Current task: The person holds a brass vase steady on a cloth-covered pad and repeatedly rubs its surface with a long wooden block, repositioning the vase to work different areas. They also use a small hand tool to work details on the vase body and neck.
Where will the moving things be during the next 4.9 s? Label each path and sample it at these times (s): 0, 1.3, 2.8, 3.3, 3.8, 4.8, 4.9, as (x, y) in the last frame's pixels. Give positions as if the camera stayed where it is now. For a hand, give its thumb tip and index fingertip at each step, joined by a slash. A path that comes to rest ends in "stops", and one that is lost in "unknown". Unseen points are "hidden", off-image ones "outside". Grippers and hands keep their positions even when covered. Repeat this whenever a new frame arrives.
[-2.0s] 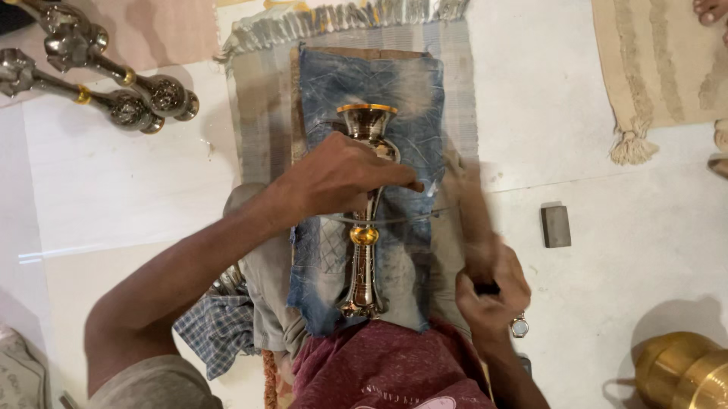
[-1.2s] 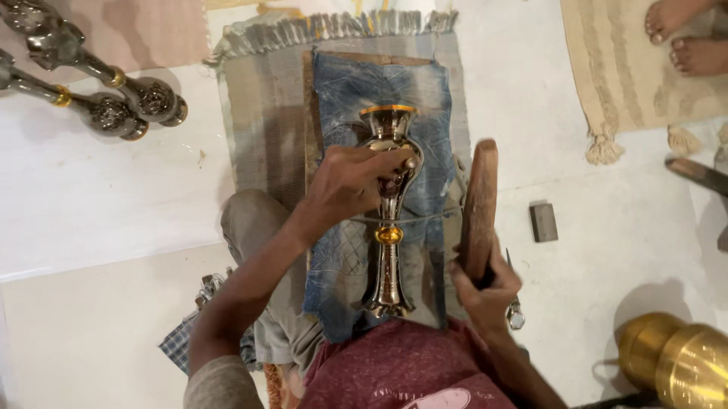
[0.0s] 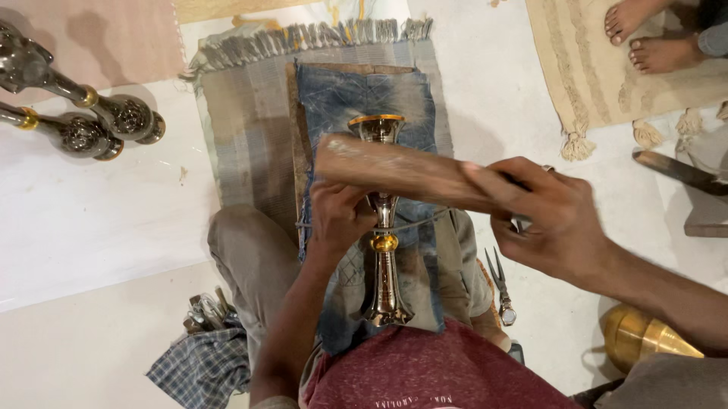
long wooden block: (427, 178) (423, 163) (431, 215) (444, 198) (456, 210) (466, 196) (475, 179)
small metal chisel: hidden hidden (388, 148) (396, 169) (402, 181) (390, 181) (397, 180)
left hand: (362, 198)/(375, 183) (350, 191)/(353, 184) (377, 176)/(391, 141) (368, 180)/(401, 158) (377, 179)/(420, 170) (385, 187)/(407, 181) (375, 188)/(395, 180)
right hand: (499, 211)/(467, 168) (487, 185)/(390, 148) (425, 268)/(432, 225) (450, 256)/(466, 207) (469, 260)/(491, 215) (506, 244)/(522, 196) (508, 223)/(502, 182)

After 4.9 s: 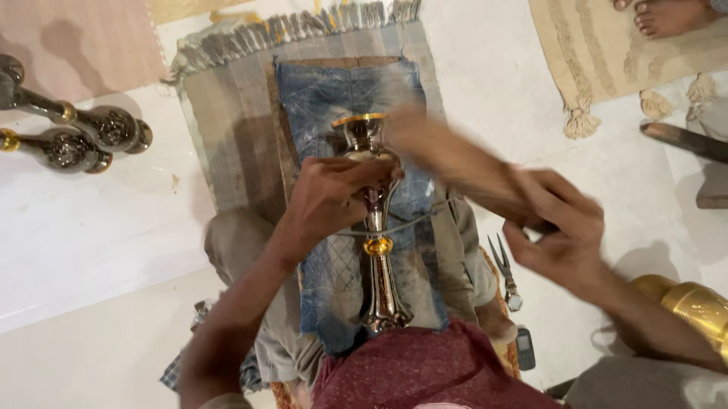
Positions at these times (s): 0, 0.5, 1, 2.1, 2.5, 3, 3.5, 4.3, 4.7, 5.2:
long wooden block: (472, 168) (399, 152) (410, 134) (448, 240) (349, 343) (446, 242) (479, 234) (458, 210) (442, 143) (424, 133)
small metal chisel: (391, 175) (381, 168) (371, 161) (344, 141) (374, 124) (404, 169) (403, 186) (396, 172) (364, 163) hidden
left hand: (370, 184)/(389, 175) (334, 186)/(343, 172) (345, 174)/(365, 148) (349, 145)/(348, 127) (370, 144)/(379, 120) (380, 170)/(414, 162) (389, 178)/(417, 186) (380, 177)/(409, 165) (351, 160)/(366, 145) (337, 172)/(344, 151)
right hand: (510, 212)/(500, 171) (505, 168)/(425, 148) (455, 206)/(452, 140) (453, 276)/(463, 226) (402, 340)/(388, 306) (431, 287)/(434, 267) (437, 260)/(466, 227) (471, 252)/(490, 213) (510, 167)/(479, 132) (500, 157)/(406, 114)

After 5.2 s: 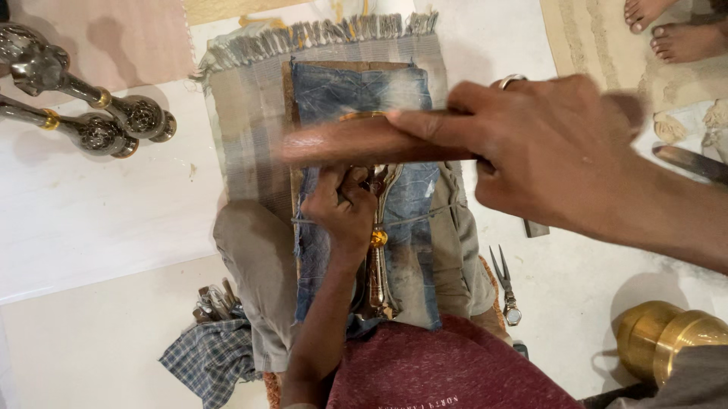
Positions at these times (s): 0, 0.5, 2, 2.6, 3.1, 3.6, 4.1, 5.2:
long wooden block: (427, 136) (435, 149) (446, 115) (367, 114) (353, 322) (369, 294) (452, 193) (409, 173)
small metal chisel: hidden hidden (381, 151) (356, 159) (309, 153) (334, 149) (353, 168) hidden
left hand: (344, 170)/(351, 151) (369, 167)/(380, 149) (358, 155)/(378, 135) (347, 165)/(353, 154) (324, 156)/(306, 144) (349, 159)/(338, 137) (347, 170)/(356, 159) (351, 189)/(368, 168)
right hand: (500, 164)/(411, 117) (510, 195)/(479, 144) (497, 175)/(486, 103) (439, 133)/(328, 80) (405, 335)/(388, 302) (390, 321)/(388, 303) (444, 246)/(451, 209) (468, 208)/(450, 165)

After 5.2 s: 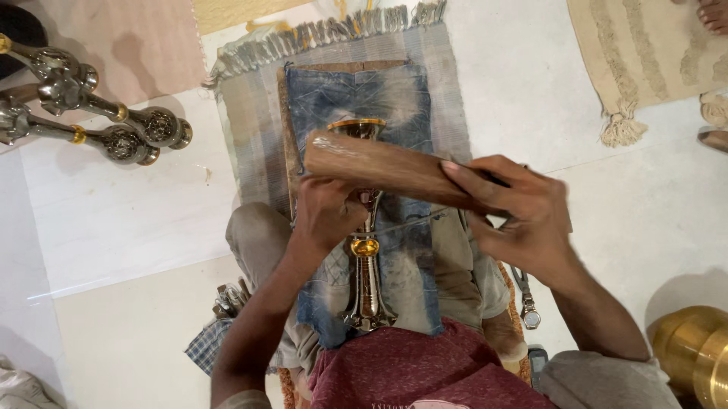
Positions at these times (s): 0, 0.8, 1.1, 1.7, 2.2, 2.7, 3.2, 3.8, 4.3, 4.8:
long wooden block: (409, 174) (472, 236) (461, 228) (465, 186) (431, 146) (367, 150) (375, 164) (461, 194) (466, 243) (466, 190)
small metal chisel: hidden (409, 197) (380, 155) (397, 165) (378, 163) hidden hidden (401, 187) (407, 193) (372, 173)
left hand: (355, 190)/(370, 168) (384, 183)/(412, 196) (368, 171)/(390, 151) (381, 170)/(401, 156) (358, 182)/(374, 160) (350, 189)/(354, 175) (358, 197)/(366, 178) (372, 187)/(398, 183) (392, 180)/(413, 184) (354, 175)/(372, 156)
right hand: (474, 208)/(450, 165) (464, 262)/(487, 237) (449, 274)/(480, 236) (495, 232)/(503, 188) (496, 191)/(473, 139) (465, 174)/(377, 136) (459, 200)/(428, 147) (488, 240)/(495, 199) (464, 281)/(492, 250) (477, 239)/(488, 196)

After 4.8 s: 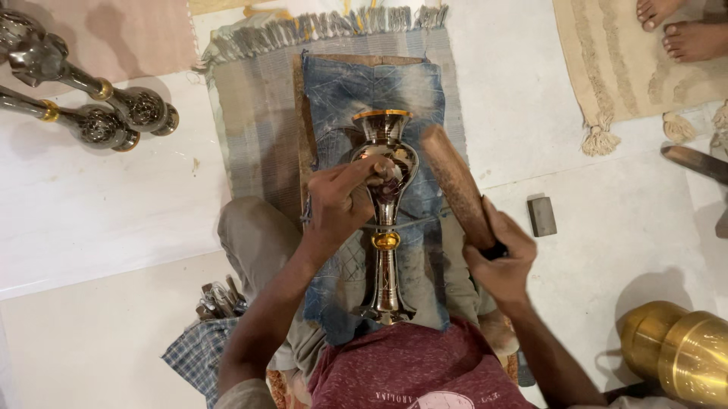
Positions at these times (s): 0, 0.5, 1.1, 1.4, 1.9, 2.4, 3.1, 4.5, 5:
long wooden block: (462, 191) (451, 170) (454, 166) (421, 172) (384, 200) (412, 181) (460, 243) (389, 163) (419, 162)
small metal chisel: (380, 169) hidden hidden hidden hidden hidden (418, 209) hidden hidden
left hand: (360, 171)/(381, 152) (362, 190)/(374, 171) (354, 190)/(357, 187) (357, 190)/(361, 187) (372, 191)/(367, 182) (367, 204)/(379, 189) (399, 186)/(419, 195) (355, 198)/(360, 182) (354, 193)/(364, 180)
right hand: (470, 239)/(484, 197) (521, 187)/(465, 162) (483, 194)/(420, 155) (483, 186)/(403, 153) (464, 196)/(401, 184) (490, 203)/(454, 175) (449, 286)/(482, 253) (469, 181)/(386, 153) (486, 187)/(408, 143)

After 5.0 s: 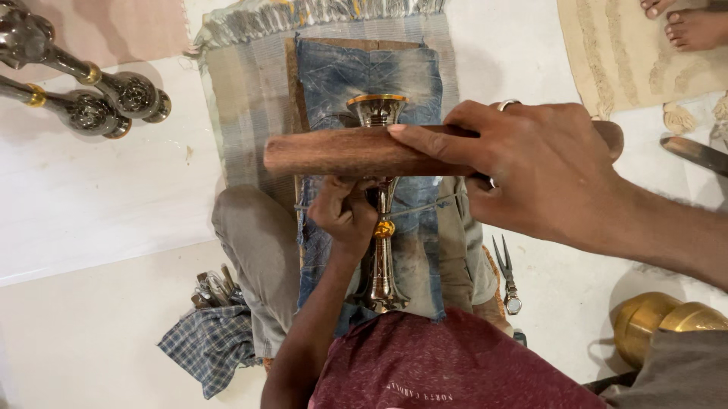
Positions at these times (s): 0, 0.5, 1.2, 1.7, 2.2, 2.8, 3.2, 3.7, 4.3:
long wooden block: (415, 150) (420, 179) (431, 182) (457, 209) (486, 269) (444, 190) (384, 165) (447, 160) (356, 338)
small metal chisel: hidden hidden hidden (401, 192) (405, 217) (345, 181) (339, 176) (332, 170) (324, 164)
left hand: (349, 182)/(360, 169) (345, 191)/(348, 182) (356, 200)/(363, 190) (370, 187)/(394, 184) (390, 193)/(397, 198) (352, 181)/(346, 169) (357, 189)/(360, 174) (359, 188)/(364, 181) (338, 171)/(319, 153)
right hand: (483, 176)/(404, 130) (457, 178)/(378, 171) (479, 198)/(442, 167) (472, 250)/(494, 215) (451, 274)/(466, 263) (451, 233)/(463, 190) (457, 168)/(414, 149) (508, 177)/(424, 158) (396, 334)/(395, 301)

